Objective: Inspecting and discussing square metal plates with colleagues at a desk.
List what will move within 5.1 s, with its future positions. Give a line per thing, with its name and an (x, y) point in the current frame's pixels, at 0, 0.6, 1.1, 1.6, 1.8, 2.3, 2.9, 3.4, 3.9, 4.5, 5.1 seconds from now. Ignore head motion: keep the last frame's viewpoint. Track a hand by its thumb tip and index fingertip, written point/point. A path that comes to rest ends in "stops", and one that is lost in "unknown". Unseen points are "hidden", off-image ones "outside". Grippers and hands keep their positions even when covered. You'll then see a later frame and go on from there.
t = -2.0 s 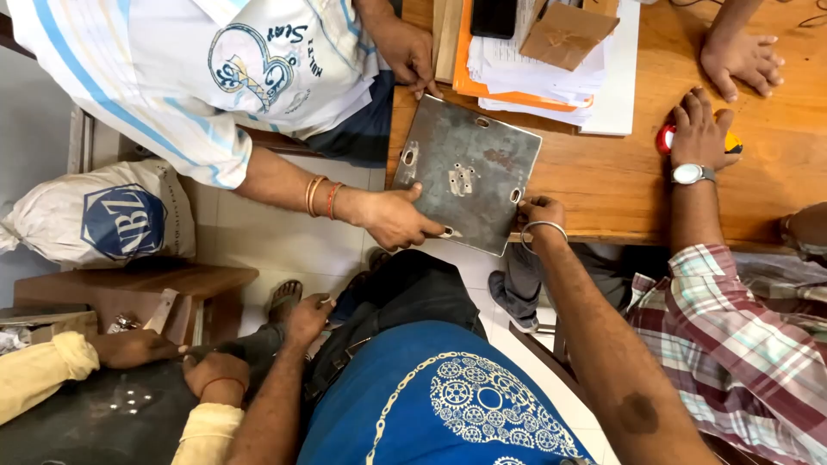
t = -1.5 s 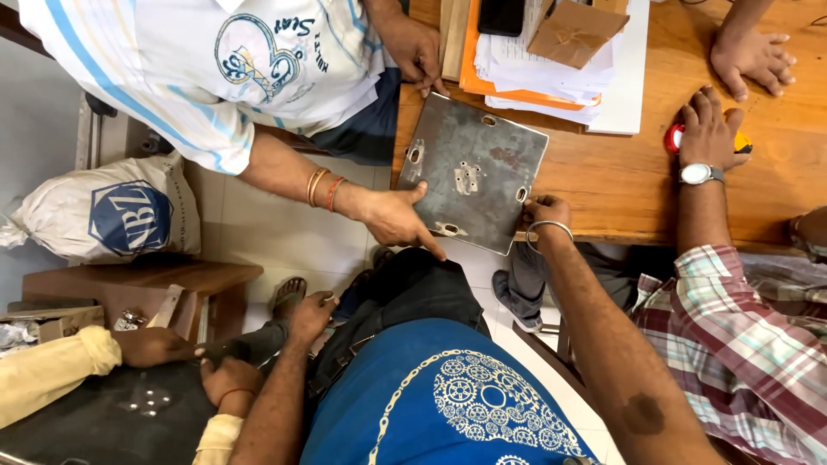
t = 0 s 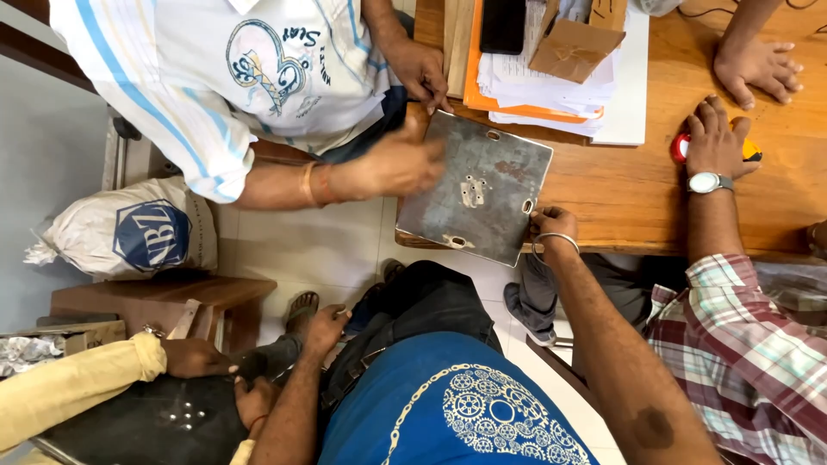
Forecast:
left hand: (350, 313)/(343, 306) (349, 316)/(343, 309) (352, 317)/(345, 309) (352, 316)/(343, 308) (354, 317)/(345, 309) (346, 304)/(341, 296) (404, 253)/(385, 217) (399, 239)/(387, 209) (406, 233)/(409, 200) (416, 230)/(401, 212) (419, 227)/(402, 213)
right hand: (533, 210)/(531, 215) (535, 217)/(534, 219) (536, 218)/(535, 219) (536, 217)/(535, 218) (536, 218)/(534, 218) (529, 213)/(531, 207) (501, 265)/(521, 246) (495, 269)/(522, 230) (492, 268)/(517, 247) (510, 254)/(527, 238) (511, 254)/(530, 243)

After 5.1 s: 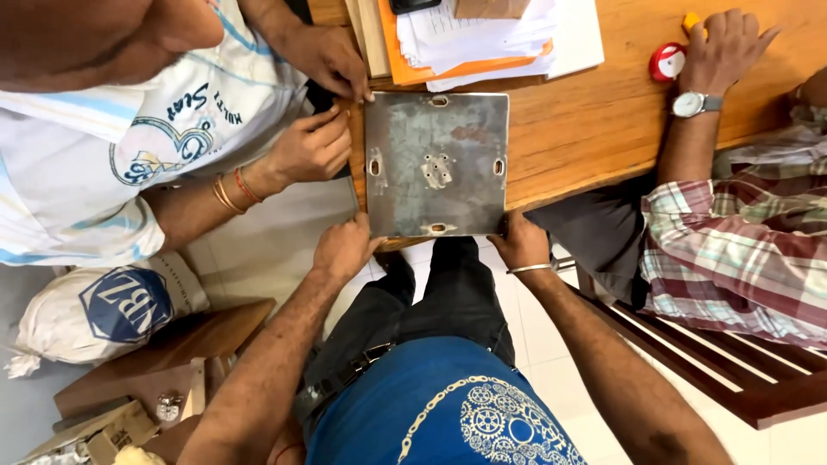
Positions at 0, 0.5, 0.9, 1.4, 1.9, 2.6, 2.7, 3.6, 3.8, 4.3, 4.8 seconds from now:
square metal plate with rust patch: (437, 165) (431, 160) (433, 161) (432, 162) (431, 166) (423, 127) stops
stack of dark square metal plates: outside outside outside outside outside outside outside hidden hidden hidden (200, 423)
left hand: (383, 241)/(359, 230) (381, 240)/(357, 227) (380, 240)/(360, 200) (375, 241)/(357, 212) (378, 246)/(360, 216) (384, 251)/(377, 253) (369, 263)/(367, 260) (135, 459)/outside (171, 437)/outside (210, 460)/outside (247, 418)/(250, 405)
right hand: (489, 237)/(506, 221) (489, 232)/(510, 215) (492, 186)/(505, 172) (494, 161)/(507, 168) (496, 162)/(510, 167) (390, 249)/(396, 238) (332, 290)/(344, 287) (285, 353)/(304, 352) (294, 346)/(311, 345) (283, 396)/(295, 385) (261, 426)/(265, 404)

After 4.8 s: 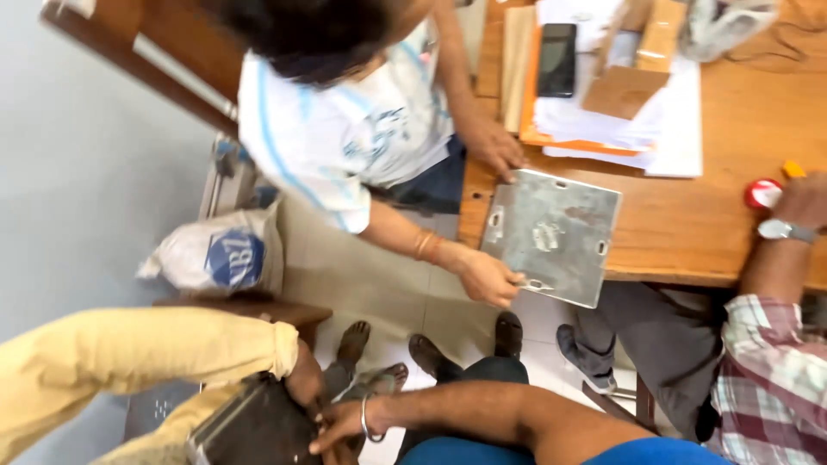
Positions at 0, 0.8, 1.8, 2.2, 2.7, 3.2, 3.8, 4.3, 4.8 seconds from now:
stack of dark square metal plates: (256, 426) (534, 410) (581, 411) (594, 420) (592, 404) (611, 398) (614, 439) (620, 413) (549, 332)
left hand: (296, 440)/(297, 430) (511, 451)/(509, 403) outside/(549, 453) outside/(559, 449) (590, 437)/(564, 419) outside/(585, 440) outside/(584, 464) (598, 450)/(576, 426) (513, 324)/(512, 312)
right hand: (313, 450)/(313, 435) (499, 402)/(484, 389) (557, 422)/(553, 407) (574, 429)/(570, 413) (602, 402)/(591, 394) (602, 405)/(595, 392) (602, 442)/(598, 436) (618, 425)/(620, 416) (583, 347)/(584, 343)

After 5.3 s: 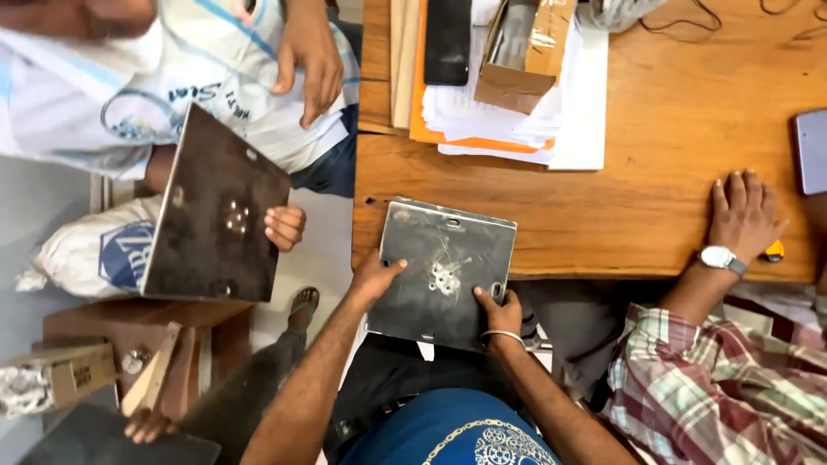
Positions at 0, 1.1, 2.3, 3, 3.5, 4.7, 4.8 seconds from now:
stack of dark square metal plates: (443, 275) (474, 227) (477, 198) (483, 206) (497, 209) (456, 227) (456, 227)
left hand: (406, 265)/(402, 254) (435, 234)/(403, 225) (398, 269)/(384, 248) (399, 271)/(382, 252) (396, 272)/(387, 250) (408, 327)/(398, 314) (410, 340)/(403, 324)
right hand: (477, 290)/(487, 289) (500, 284)/(492, 283) (483, 295)/(508, 279) (488, 297)/(509, 289) (491, 295)/(510, 289) (514, 365)/(525, 355) (513, 342)/(525, 334)

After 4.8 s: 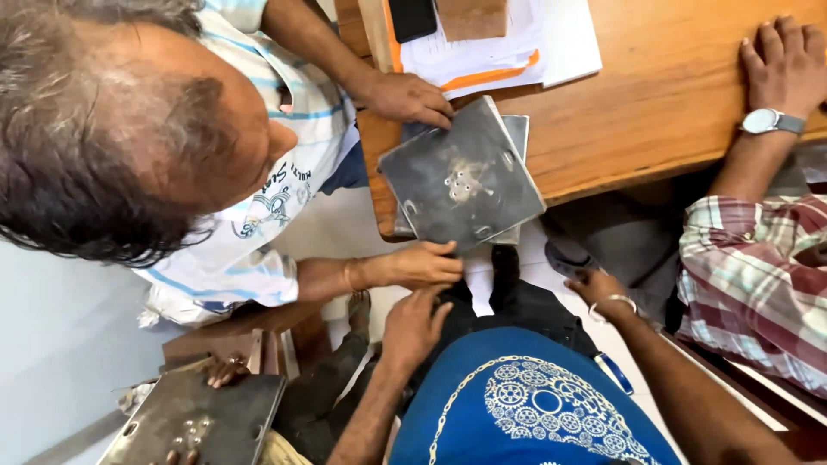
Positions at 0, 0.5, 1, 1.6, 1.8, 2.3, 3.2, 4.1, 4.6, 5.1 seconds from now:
stack of dark square metal plates: (461, 178) (461, 178) (461, 178) (461, 178) (461, 178) (461, 178) (459, 174) (436, 177) (460, 171) (460, 171)
left hand: (447, 304)/(438, 290) (415, 332)/(405, 319) (425, 325)/(416, 312) (400, 343)/(397, 341) (392, 387)/(385, 388) (414, 323)/(409, 320) (513, 241)/(502, 230) (500, 241)/(502, 237) (478, 273)/(476, 267) (423, 318)/(425, 314)
right hand: (566, 285)/(579, 274) (526, 252)/(531, 240) (559, 275)/(568, 266) (569, 280)/(577, 272) (569, 279)/(574, 275) (559, 255)/(565, 249) (513, 122)/(511, 113) (510, 126)/(505, 117) (548, 137)/(556, 121) (561, 272)/(564, 259)

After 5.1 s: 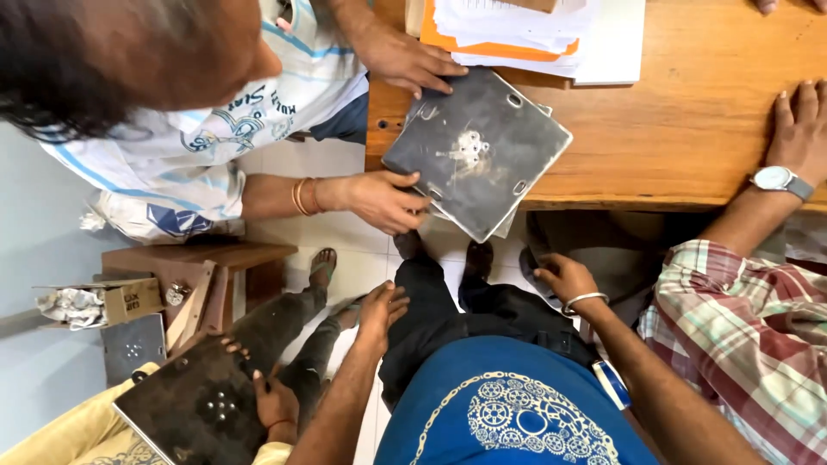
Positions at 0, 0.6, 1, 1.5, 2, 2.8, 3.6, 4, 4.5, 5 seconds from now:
stack of dark square metal plates: (476, 152) (476, 152) (476, 152) (466, 158) (464, 159) (460, 171) (455, 167) stops
left hand: (391, 286)/(394, 282) (356, 319)/(353, 319) (360, 279)/(356, 272) (358, 291)/(358, 287) (347, 297)/(347, 294) (508, 264)/(497, 257) (494, 249)/(491, 240) (496, 246)/(494, 237) (493, 235)/(499, 240) (489, 226)/(494, 239)
right hand: (537, 270)/(543, 258) (550, 280)/(557, 272) (543, 276)/(549, 269) (496, 247)/(515, 226) (497, 242)/(514, 229) (536, 131)/(538, 114) (529, 132)/(535, 119) (528, 130)/(529, 115) (528, 126)/(532, 115) (529, 123)/(532, 111)

